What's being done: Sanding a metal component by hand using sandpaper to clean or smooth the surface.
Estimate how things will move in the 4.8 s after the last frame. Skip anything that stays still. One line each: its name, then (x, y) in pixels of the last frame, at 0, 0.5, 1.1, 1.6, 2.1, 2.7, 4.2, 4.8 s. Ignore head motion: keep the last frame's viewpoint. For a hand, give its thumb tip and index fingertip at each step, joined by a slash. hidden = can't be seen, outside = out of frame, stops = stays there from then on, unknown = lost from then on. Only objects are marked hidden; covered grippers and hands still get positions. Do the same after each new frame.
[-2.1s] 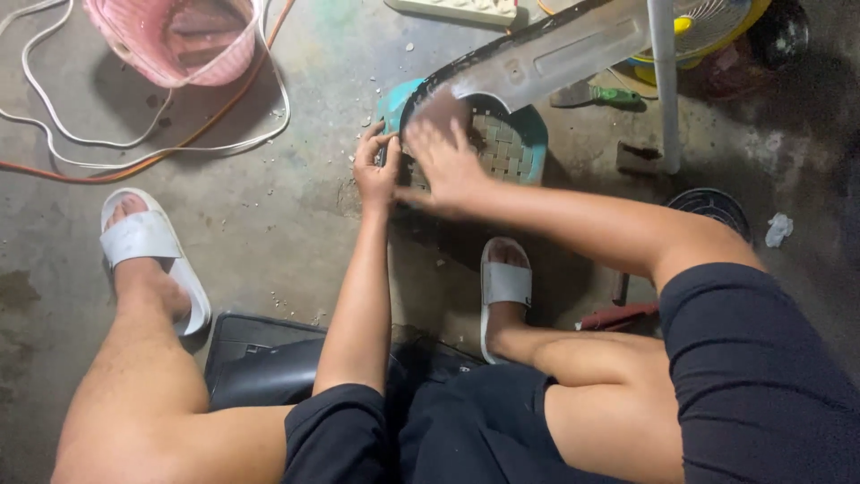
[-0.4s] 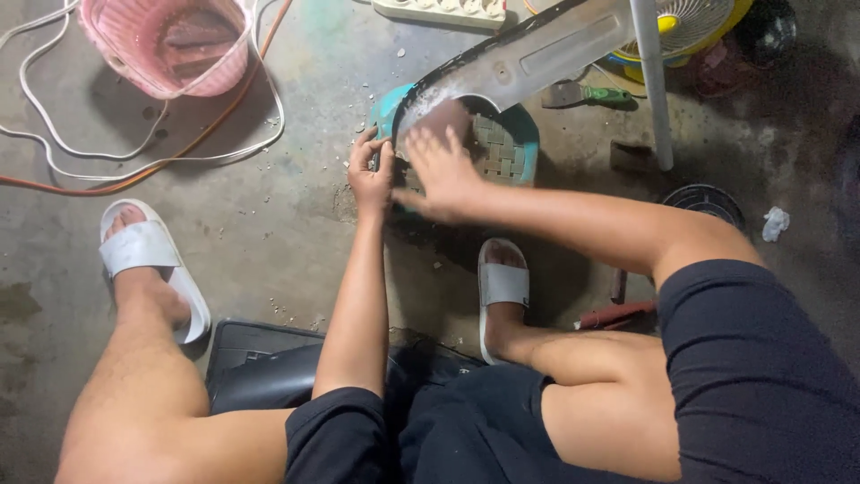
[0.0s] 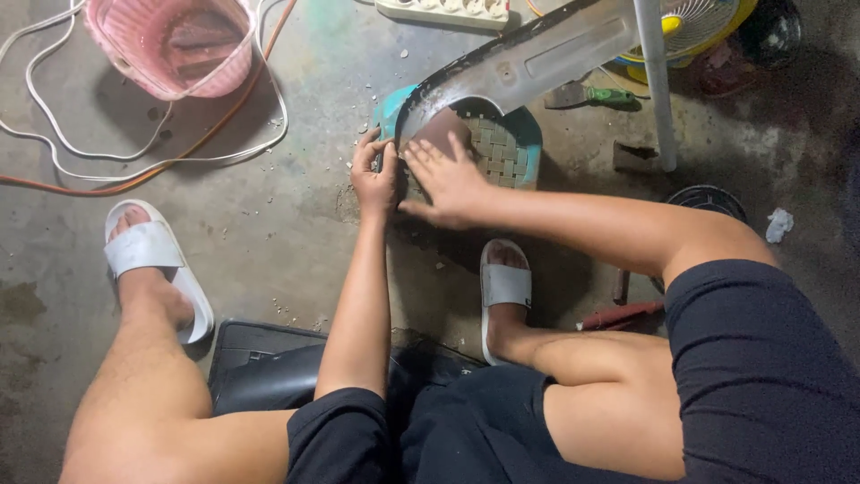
brown piece of sandpaper: (441, 132) (450, 104) (453, 93) (439, 102) (435, 123) (436, 125) (429, 119) (451, 93)
right hand: (396, 195)/(412, 145) (395, 180)/(413, 131) (395, 169)/(415, 121) (402, 171)/(413, 125) (398, 193)/(406, 140) (402, 197)/(408, 141) (400, 193)/(404, 141) (422, 172)/(425, 111)

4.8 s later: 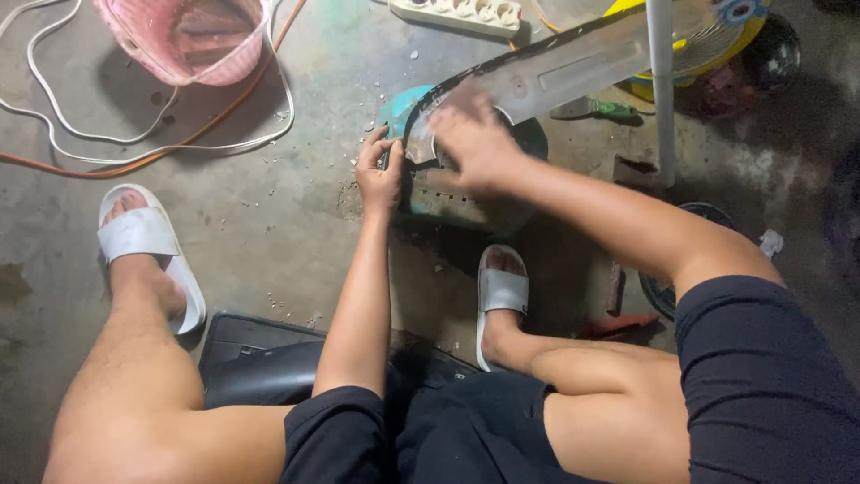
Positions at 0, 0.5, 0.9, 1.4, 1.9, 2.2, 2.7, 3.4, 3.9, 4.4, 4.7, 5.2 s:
long curved metal chain guard: (537, 75) (528, 79) (523, 85) (499, 94) (513, 109) (503, 113) (508, 117) (495, 107) (490, 104) (496, 104) (491, 112) (497, 115)
brown piece of sandpaper: (462, 98) (537, 85) (549, 92) (521, 110) (458, 147) (475, 132) (444, 168) (434, 161) (504, 113) (464, 158) (474, 149) (471, 155)
left hand: (401, 147)/(401, 145) (403, 144)/(404, 149) (401, 135)/(391, 113) (394, 138)/(401, 134) (418, 224)/(411, 188) (417, 238)/(404, 203) (405, 236)/(398, 202) (387, 224)/(384, 192) (391, 221)/(385, 186) (390, 212)/(391, 179) (385, 225)/(387, 193) (387, 224)/(388, 193)
right hand: (429, 175)/(435, 115) (521, 132)/(523, 72) (533, 130)/(520, 94) (532, 127)/(515, 98) (451, 185)/(428, 168) (450, 177)/(432, 157) (450, 194)/(428, 172) (426, 193)/(413, 176) (464, 142)/(453, 132) (438, 175)/(426, 155) (441, 176)/(434, 158) (446, 189)/(434, 165)

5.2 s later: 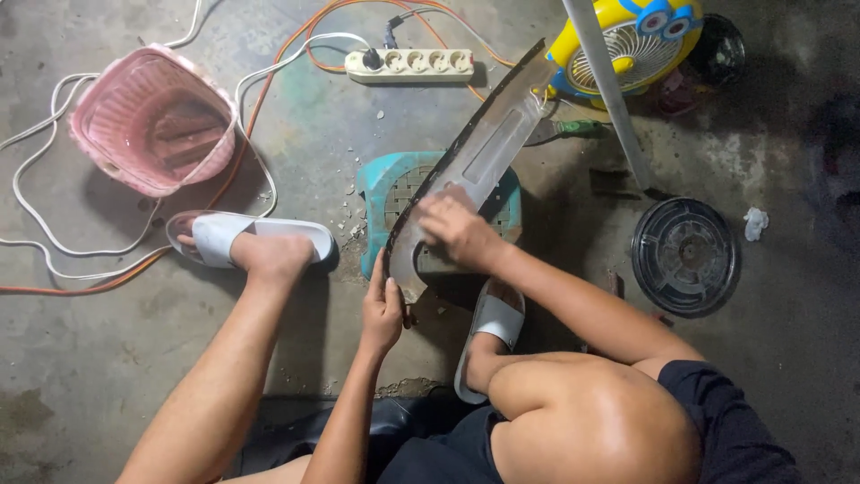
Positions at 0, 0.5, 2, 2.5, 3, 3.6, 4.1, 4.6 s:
brown piece of sandpaper: (450, 199) (467, 185) (447, 206) (456, 230) (455, 229) (432, 234) (417, 230) (467, 176)
right hand: (433, 235)/(417, 216) (443, 210)/(434, 192) (454, 246)/(443, 222) (487, 259)/(447, 217) (488, 251)/(449, 214) (441, 241)/(421, 225) (428, 244)/(406, 226) (451, 202)/(432, 193)

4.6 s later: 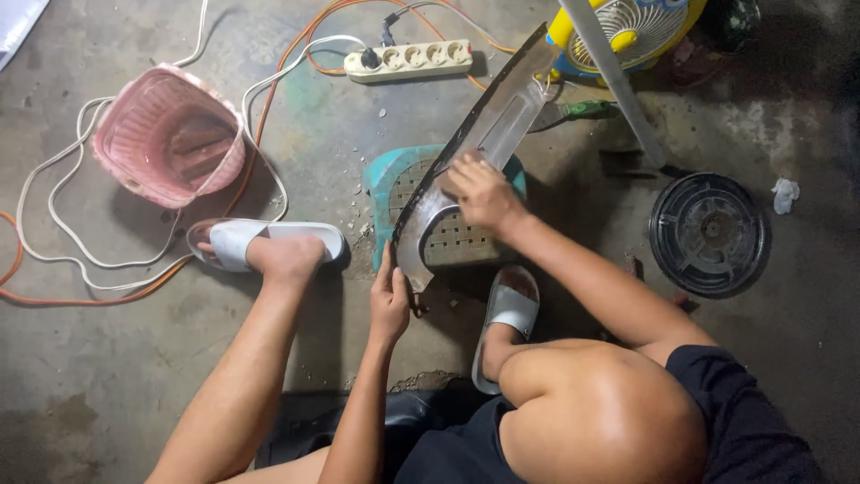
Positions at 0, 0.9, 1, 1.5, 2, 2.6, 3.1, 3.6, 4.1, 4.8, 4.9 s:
brown piece of sandpaper: (465, 169) (415, 230) (450, 176) (456, 167) (414, 236) (468, 146) (439, 186) (420, 223) (458, 155) (431, 202) (464, 145)
right hand: (450, 197)/(431, 189) (427, 237)/(402, 231) (443, 199)/(427, 198) (448, 198)/(428, 191) (431, 244)/(402, 234) (448, 170)/(438, 179) (430, 210)/(415, 212) (423, 238)/(404, 224) (453, 189)/(432, 175) (433, 222)/(413, 214) (453, 178)/(436, 167)

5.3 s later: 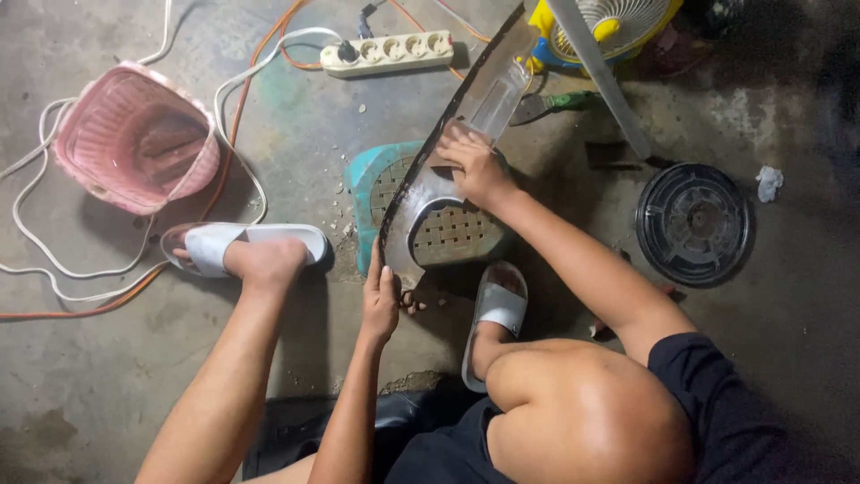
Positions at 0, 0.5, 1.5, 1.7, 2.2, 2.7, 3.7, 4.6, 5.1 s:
brown piece of sandpaper: (457, 140) (427, 183) (437, 165) (410, 215) (420, 198) (458, 150) (410, 221) (457, 139) (434, 164)
right hand: (441, 172)/(423, 165) (423, 211)/(405, 213) (439, 194)/(413, 187) (410, 234)/(389, 223) (421, 216)/(400, 214) (440, 184)/(420, 181) (417, 238)/(391, 235) (447, 173)/(425, 166) (431, 192)/(407, 187)

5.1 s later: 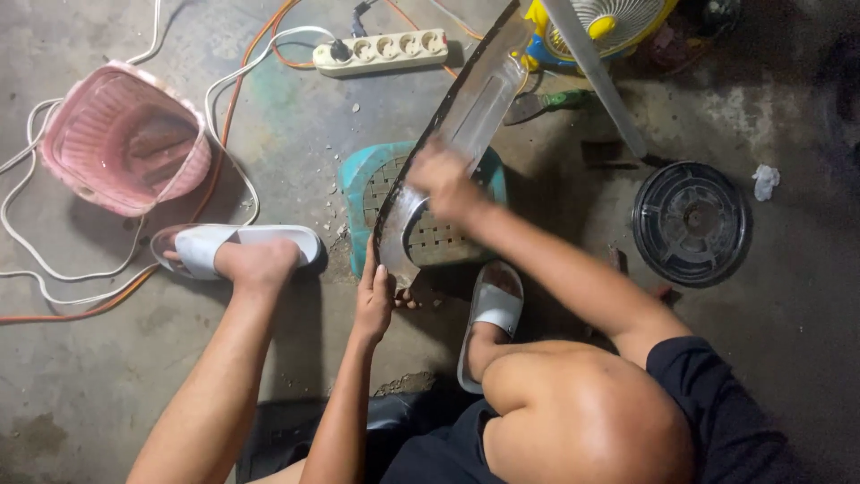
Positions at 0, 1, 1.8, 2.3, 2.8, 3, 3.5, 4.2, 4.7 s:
brown piece of sandpaper: (433, 157) (420, 168) (442, 149) (463, 143) (413, 218) (454, 153) (424, 188) (459, 150) (415, 204)
right hand: (429, 186)/(405, 181) (424, 189)/(396, 194) (435, 177)/(415, 176) (445, 183)/(432, 172) (406, 244)/(392, 217) (431, 190)/(423, 167) (421, 216)/(408, 192) (434, 181)/(426, 159) (415, 235)/(398, 208)

